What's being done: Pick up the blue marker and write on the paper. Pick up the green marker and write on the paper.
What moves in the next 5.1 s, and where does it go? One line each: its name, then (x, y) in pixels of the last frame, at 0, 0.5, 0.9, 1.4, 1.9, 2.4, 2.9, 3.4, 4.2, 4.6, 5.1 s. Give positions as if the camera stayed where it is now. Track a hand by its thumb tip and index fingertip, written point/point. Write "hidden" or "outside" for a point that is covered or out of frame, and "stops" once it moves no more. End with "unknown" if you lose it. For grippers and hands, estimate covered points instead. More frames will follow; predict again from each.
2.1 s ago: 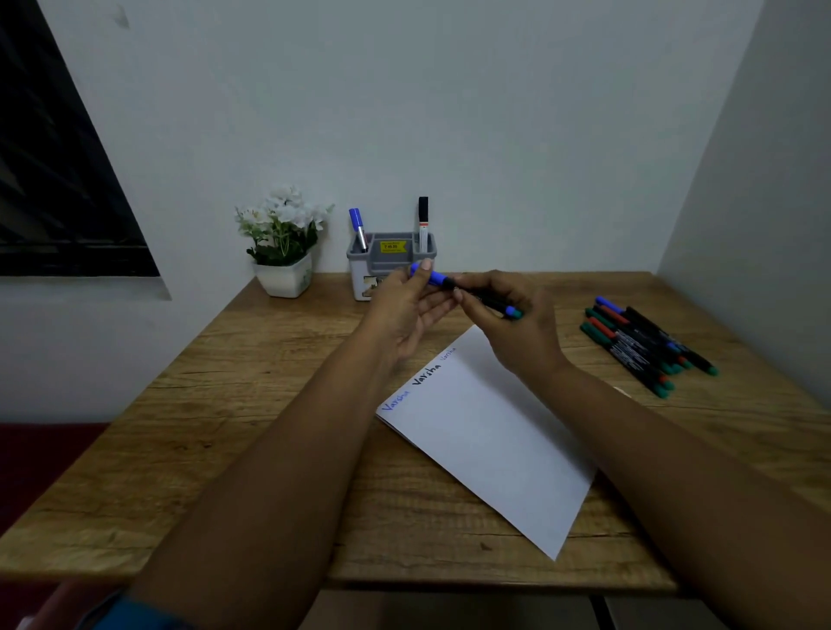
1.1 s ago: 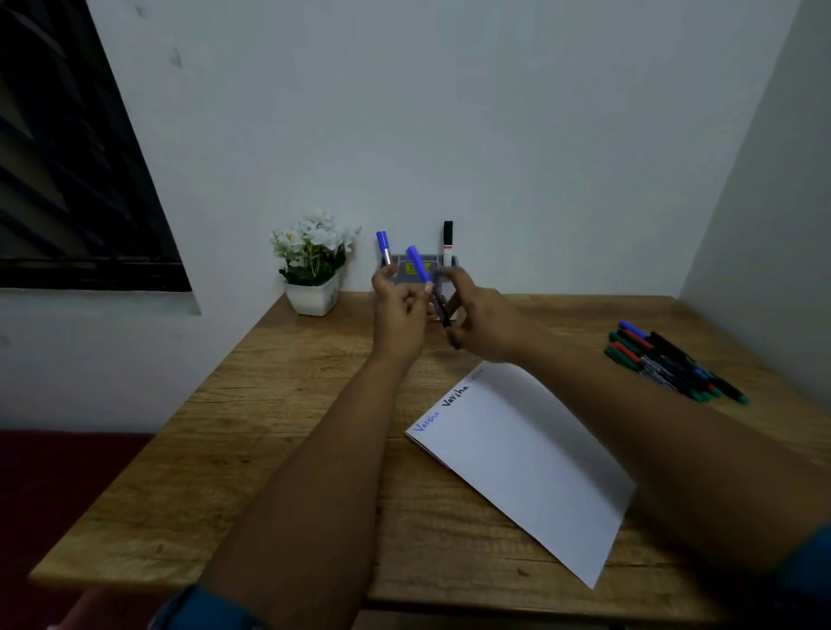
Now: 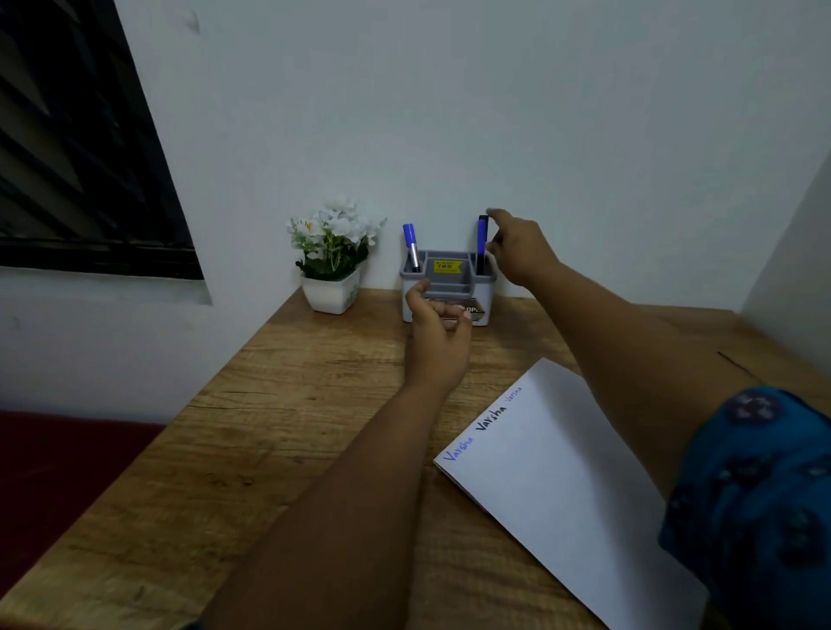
green marker with black barrel: (764, 430) (764, 430) (750, 413) (657, 385) (619, 362) (687, 388) (632, 333) (609, 370) (603, 372) (609, 370) (600, 372)
green marker cap: hidden hidden hidden (601, 366) (558, 342) (499, 307) (447, 414) stops
left hand: (462, 314)/(428, 281) (548, 342)/(541, 343) (540, 339)/(533, 341) (540, 344)/(536, 345) (533, 334)/(529, 327) (465, 284)/(475, 283) (507, 368)/(493, 357) (511, 397)/(513, 382) stops
right hand: (494, 243)/(492, 211) (687, 359)/(679, 353) (685, 372)/(697, 374) (612, 361)/(616, 374) (547, 343)/(542, 335) (606, 325)/(597, 321) (540, 340)/(533, 355) (533, 374)/(526, 373) (529, 378)/(527, 381) stops

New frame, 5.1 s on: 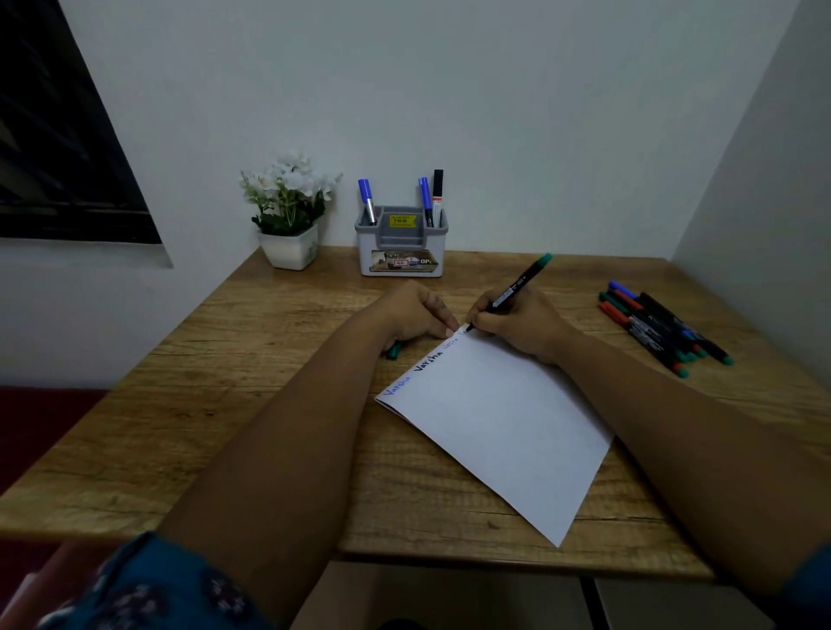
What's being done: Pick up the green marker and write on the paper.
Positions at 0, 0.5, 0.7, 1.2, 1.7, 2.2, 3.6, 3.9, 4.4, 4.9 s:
green marker with black barrel: (509, 292) (511, 292) (510, 291) (511, 289) (510, 287) (511, 288) (490, 293) (474, 302) (466, 310) (456, 317)
green marker cap: (393, 351) (394, 351) (394, 352) (393, 351) (393, 351) (394, 351) (396, 298) (392, 296) (397, 298) (403, 301)
left hand: (451, 336)/(456, 326) (451, 337)/(457, 326) (452, 337)/(458, 326) (451, 337)/(458, 326) (451, 336)/(459, 326) (451, 337)/(459, 327) (398, 252)/(406, 259) (387, 255)/(393, 258) (388, 257)/(395, 259) (395, 256)/(404, 263)
right hand: (476, 318)/(473, 320) (479, 314)/(475, 316) (477, 315)/(475, 318) (478, 314)/(477, 320) (479, 314)/(479, 316) (479, 314)/(477, 316) (475, 280)/(450, 283) (460, 293)/(451, 293) (453, 304)/(444, 298) (442, 312)/(435, 303)

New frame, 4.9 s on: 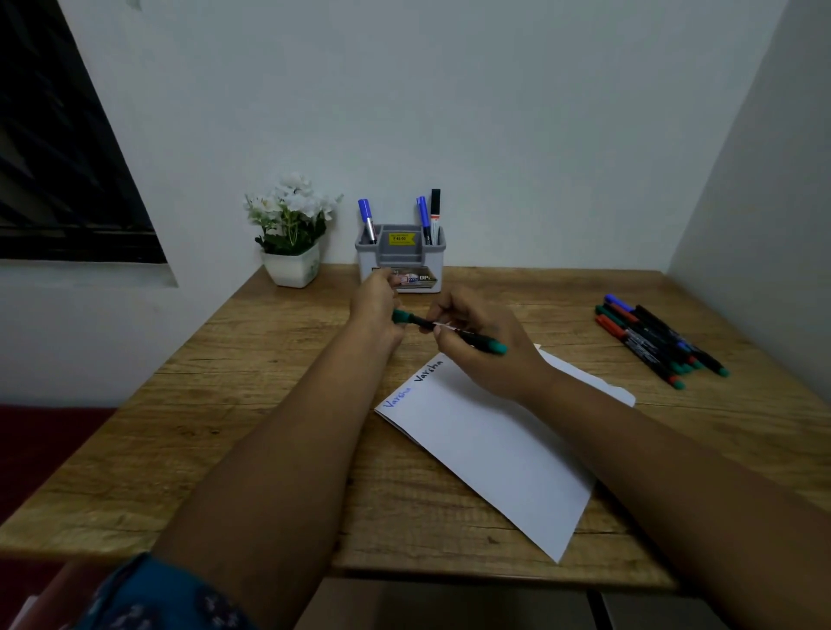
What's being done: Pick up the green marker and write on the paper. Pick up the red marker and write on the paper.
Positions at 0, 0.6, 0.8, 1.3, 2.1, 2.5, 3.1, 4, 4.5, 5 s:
green marker with black barrel: (454, 333) (474, 308) (477, 306) (489, 303) (442, 264) (405, 231) (381, 180) (374, 229) stops
green marker cap: (403, 317) (446, 283) (449, 277) (458, 276) (426, 230) (412, 197) (387, 148) (370, 213) stops
red marker with black barrel: (639, 352) (639, 352) (639, 352) (639, 352) (639, 352) (639, 352) hidden hidden (629, 337) (553, 306)
red marker cap: (610, 326) (610, 326) (610, 326) (610, 326) (610, 326) (610, 326) hidden hidden (612, 324) (517, 282)
left hand: (394, 274)/(403, 280) (436, 266)/(451, 266) (438, 258)/(454, 258) (448, 255)/(458, 255) (458, 283)/(459, 279) (402, 259)/(403, 247) (349, 252)/(343, 251) (442, 234)/(448, 261) (485, 298)/(481, 281) (485, 280)/(483, 277)
right hand: (440, 329)/(433, 320) (460, 302)/(452, 285) (463, 300)/(459, 281) (471, 293)/(464, 275) (456, 298)/(458, 271) (405, 232)/(424, 200) (377, 178)/(388, 121) (506, 274)/(495, 269) (617, 320)/(622, 323) (528, 290)/(522, 286)

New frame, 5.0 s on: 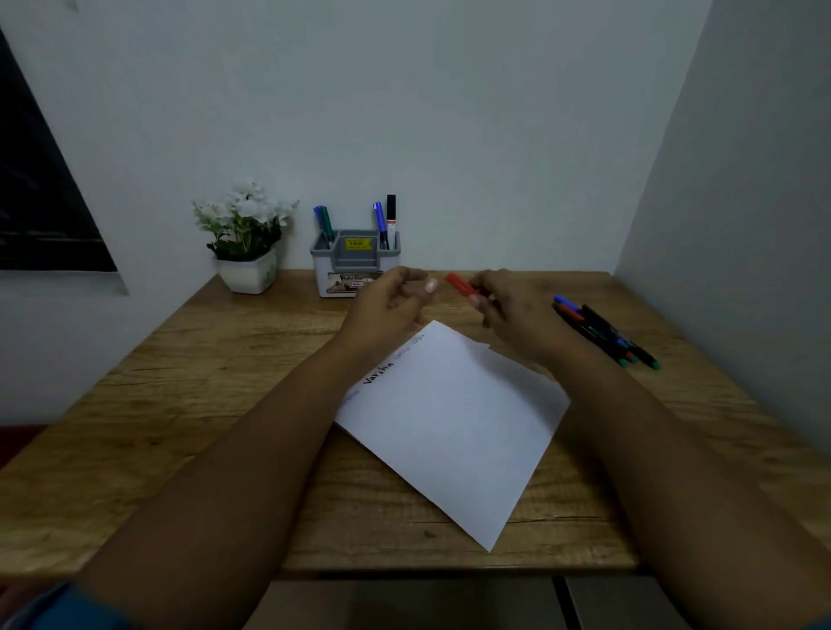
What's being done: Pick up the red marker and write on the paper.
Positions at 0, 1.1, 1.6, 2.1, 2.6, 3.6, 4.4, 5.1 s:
red marker with black barrel: (486, 307) (453, 270) (455, 300) (455, 301) (456, 300) (458, 299) (461, 295) (459, 264)
red marker cap: (460, 284) hidden hidden hidden hidden hidden hidden (375, 299)
left hand: (430, 283)/(430, 281) (422, 350)/(423, 336) (414, 345)/(421, 338) (412, 346)/(419, 338) (412, 346)/(419, 337) (413, 345)/(424, 334) (413, 345)/(424, 334) (380, 292)/(389, 275)
right hand: (473, 292)/(469, 289) (434, 296)/(433, 307) (431, 325)/(431, 327) (434, 325)/(435, 329) (435, 323)/(433, 327) (438, 321)/(435, 326) (441, 319)/(440, 326) (433, 254)/(430, 258)

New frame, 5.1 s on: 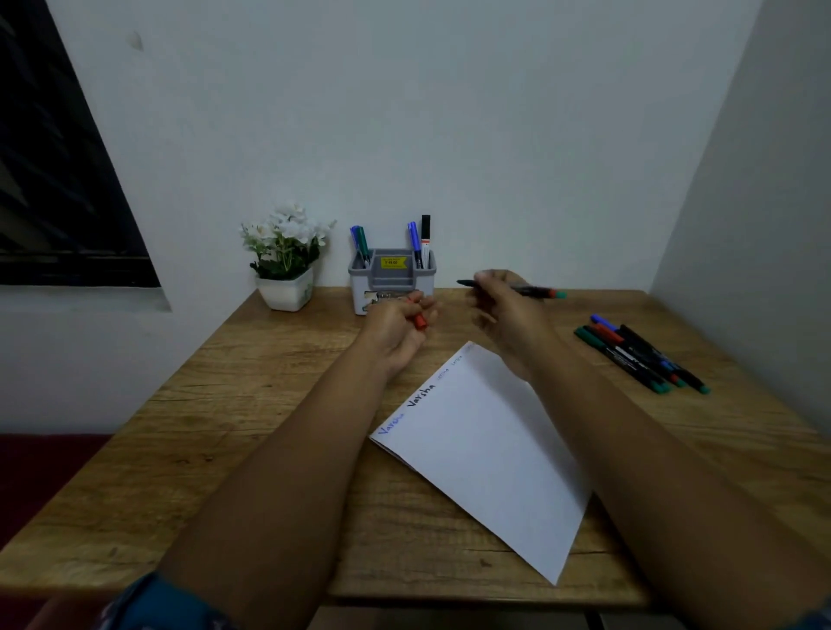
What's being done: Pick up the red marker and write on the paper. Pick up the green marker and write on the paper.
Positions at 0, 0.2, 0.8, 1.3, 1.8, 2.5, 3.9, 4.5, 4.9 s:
red marker with black barrel: (513, 288) (494, 304) (466, 319) (462, 306) (402, 289) (394, 200) (378, 245) stops
red marker cap: (419, 320) (418, 311) (421, 310) (416, 293) (396, 254) (398, 175) (375, 229) stops
green marker with black barrel: (621, 361) (621, 361) (621, 361) (621, 361) (621, 361) hidden (581, 342) (468, 310) (482, 329)
green marker cap: (590, 338) (590, 338) (590, 338) (590, 338) (590, 338) hidden (556, 330) (444, 299) (393, 349)
left hand: (420, 312)/(428, 295) (416, 306)/(423, 293) (421, 298)/(431, 289) (431, 286)/(442, 286) (395, 272)/(374, 259) (360, 289)/(340, 278) (466, 308)/(467, 305) (441, 290)/(452, 296) (411, 384)/(414, 364)
right hand: (476, 275)/(473, 279) (489, 293)/(463, 292) (454, 320)/(444, 313) (445, 309)/(441, 295) (397, 319)/(395, 276) (391, 219)/(407, 148) (577, 340)/(570, 339) (463, 307)/(453, 307) (476, 308)/(455, 308)

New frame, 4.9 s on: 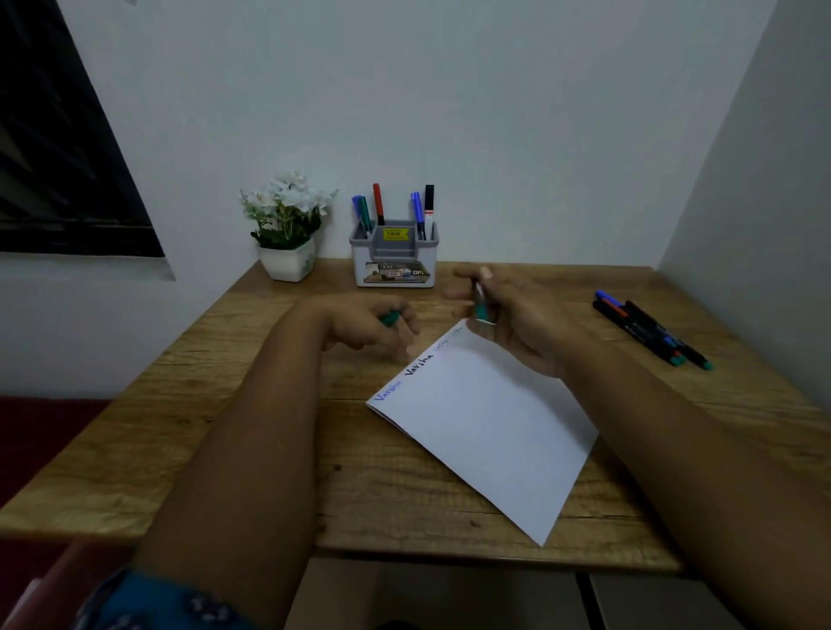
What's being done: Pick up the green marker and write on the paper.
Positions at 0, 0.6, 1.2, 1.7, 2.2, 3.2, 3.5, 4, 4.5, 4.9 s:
green marker with black barrel: (480, 299) (453, 352) (445, 349) (443, 348) (446, 346) (449, 341) (448, 343) (451, 337) (490, 294) (501, 285)
green marker cap: (391, 318) (397, 341) (390, 346) (389, 346) (391, 346) (390, 345) (391, 345) (390, 346) (389, 330) (406, 278)
white paper with handwriting: (493, 421) (511, 398) (500, 396) stops
left hand: (408, 354)/(413, 335) (407, 374)/(432, 336) (400, 389)/(438, 348) (398, 389)/(439, 349) (398, 384)/(439, 343) (400, 387)/(438, 345) (399, 387)/(437, 344) (400, 386)/(436, 343) (412, 367)/(433, 327) (410, 268)/(425, 258)
right hand: (476, 278)/(454, 278) (419, 384)/(407, 375) (417, 384)/(413, 387) (416, 379)/(410, 380) (422, 379)/(417, 380) (425, 379)/(421, 379) (424, 376)/(420, 378) (424, 369)/(421, 371) (459, 296)/(463, 299) (494, 254)/(469, 273)

